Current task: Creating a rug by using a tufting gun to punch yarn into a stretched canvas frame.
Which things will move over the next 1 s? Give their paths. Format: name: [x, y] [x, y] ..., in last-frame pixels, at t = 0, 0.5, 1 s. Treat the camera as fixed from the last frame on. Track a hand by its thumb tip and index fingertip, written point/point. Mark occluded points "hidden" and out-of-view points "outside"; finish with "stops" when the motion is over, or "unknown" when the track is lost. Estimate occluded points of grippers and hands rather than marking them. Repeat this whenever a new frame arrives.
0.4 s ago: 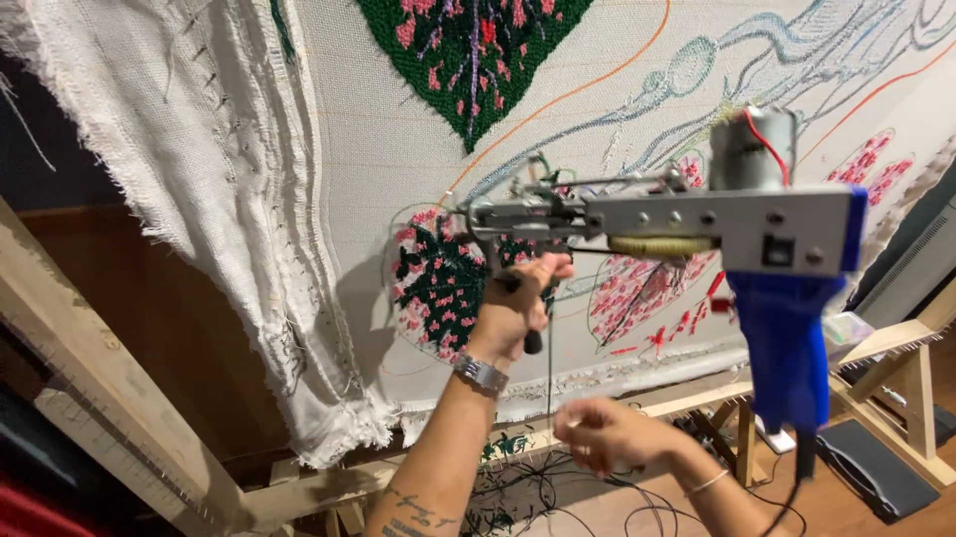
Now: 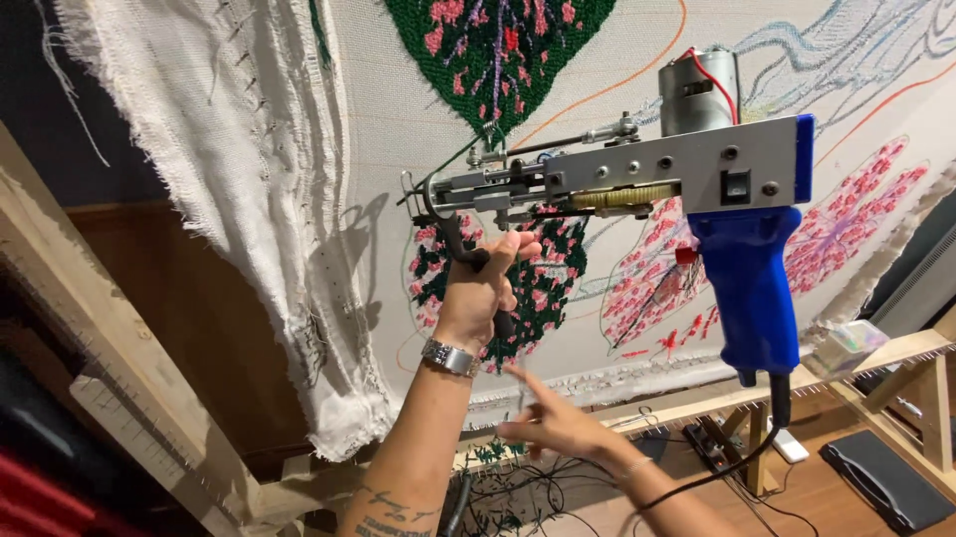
tufting gun with blue handle: [680, 179] [493, 152] [548, 266]
dark green yarn strand: [524, 373] [501, 333] [715, 42]
left hand: [508, 234]/[523, 238] [368, 226]/[385, 229] [425, 290]/[435, 305]
right hand: [506, 432]/[512, 380] [672, 455]/[687, 463] unknown

